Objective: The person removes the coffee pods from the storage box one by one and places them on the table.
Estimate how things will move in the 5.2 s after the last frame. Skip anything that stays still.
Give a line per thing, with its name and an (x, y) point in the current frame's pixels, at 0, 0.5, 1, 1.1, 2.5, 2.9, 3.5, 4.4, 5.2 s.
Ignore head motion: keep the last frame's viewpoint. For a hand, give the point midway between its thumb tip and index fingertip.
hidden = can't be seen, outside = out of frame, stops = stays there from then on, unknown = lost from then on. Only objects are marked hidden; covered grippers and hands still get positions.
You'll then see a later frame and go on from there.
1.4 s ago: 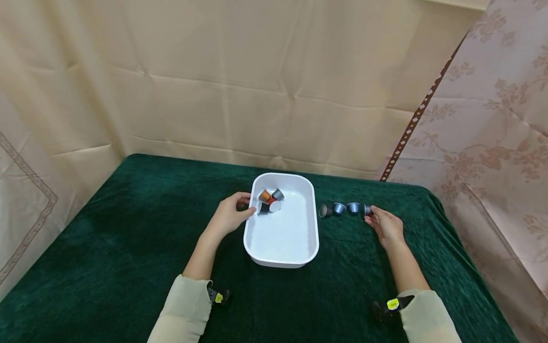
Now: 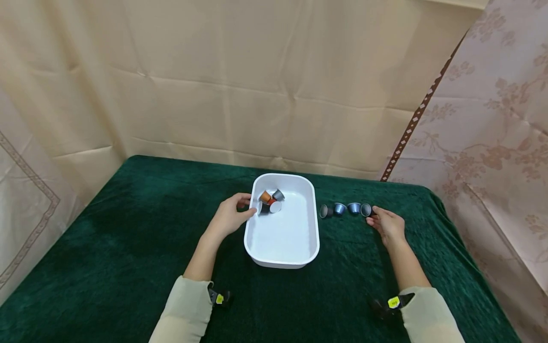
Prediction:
right hand: (376, 207) (379, 207) (375, 202) (373, 200) (352, 191) (346, 189) (336, 187) (319, 186) (304, 189)

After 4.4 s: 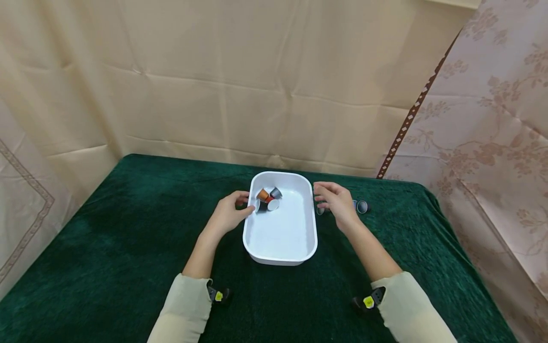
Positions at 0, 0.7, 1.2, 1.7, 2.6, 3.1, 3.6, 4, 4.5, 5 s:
right hand: (316, 184) (301, 186) (288, 190) (282, 192) (277, 194) (274, 197) (272, 200) (270, 203) stops

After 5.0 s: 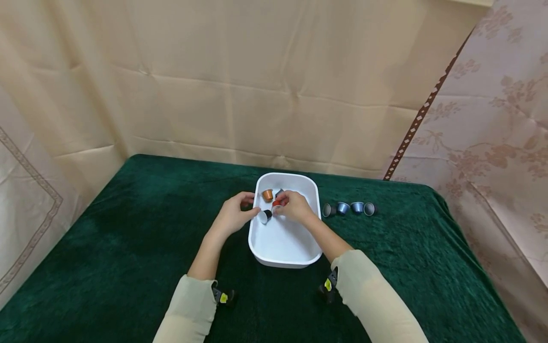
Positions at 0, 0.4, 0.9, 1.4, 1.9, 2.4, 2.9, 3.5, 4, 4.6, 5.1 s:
red coffee pod: (277, 207) (278, 206) (280, 205) (284, 203) (291, 202) (301, 200) (308, 199) (322, 200) (327, 203) (331, 211) (334, 218)
right hand: (276, 206) (276, 205) (279, 204) (282, 204) (289, 202) (299, 200) (307, 199) (320, 199) (327, 202) (333, 210) (335, 218)

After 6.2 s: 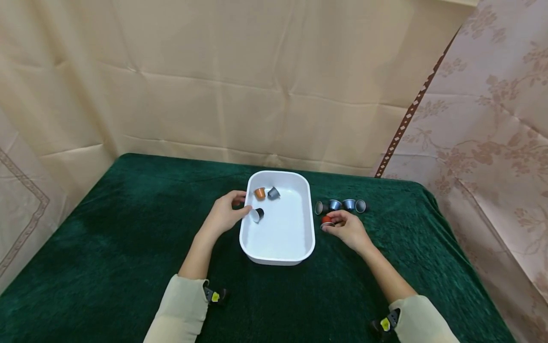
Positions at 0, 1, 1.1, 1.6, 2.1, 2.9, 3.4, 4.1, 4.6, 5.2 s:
right hand: (327, 221) (327, 221) (327, 221) (331, 218) (331, 213) (320, 203) (312, 200) (302, 197) (297, 198) (283, 200)

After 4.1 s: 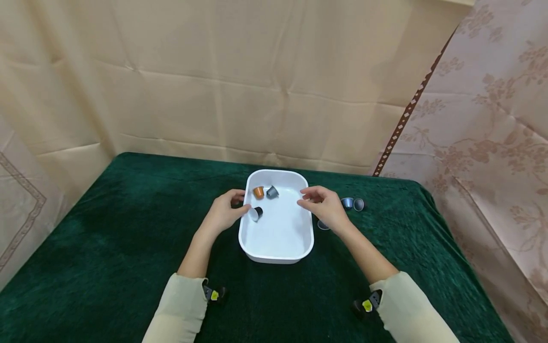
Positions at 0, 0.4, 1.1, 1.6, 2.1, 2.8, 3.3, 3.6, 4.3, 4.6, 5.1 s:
right hand: (301, 196) (296, 196) (282, 199) (275, 202) (269, 204) (265, 206) (262, 206) (260, 206) (257, 207) (255, 208) (253, 210)

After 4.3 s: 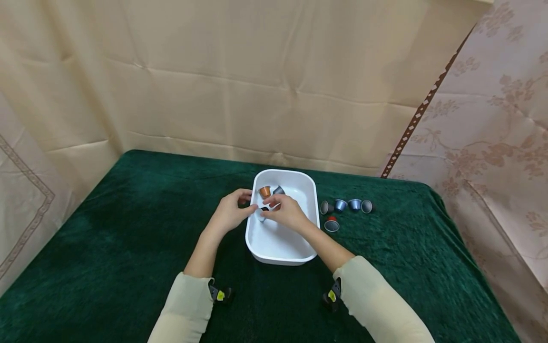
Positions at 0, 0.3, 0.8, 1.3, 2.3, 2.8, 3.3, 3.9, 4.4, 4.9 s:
black coffee pod: (263, 212) (263, 212) (263, 212) (265, 211) (270, 210) (274, 211) (281, 209) (285, 207) (292, 206) (297, 206)
right hand: (263, 208) (262, 208) (259, 211) (260, 211) (267, 209) (272, 210) (278, 208) (282, 206) (289, 206) (296, 205)

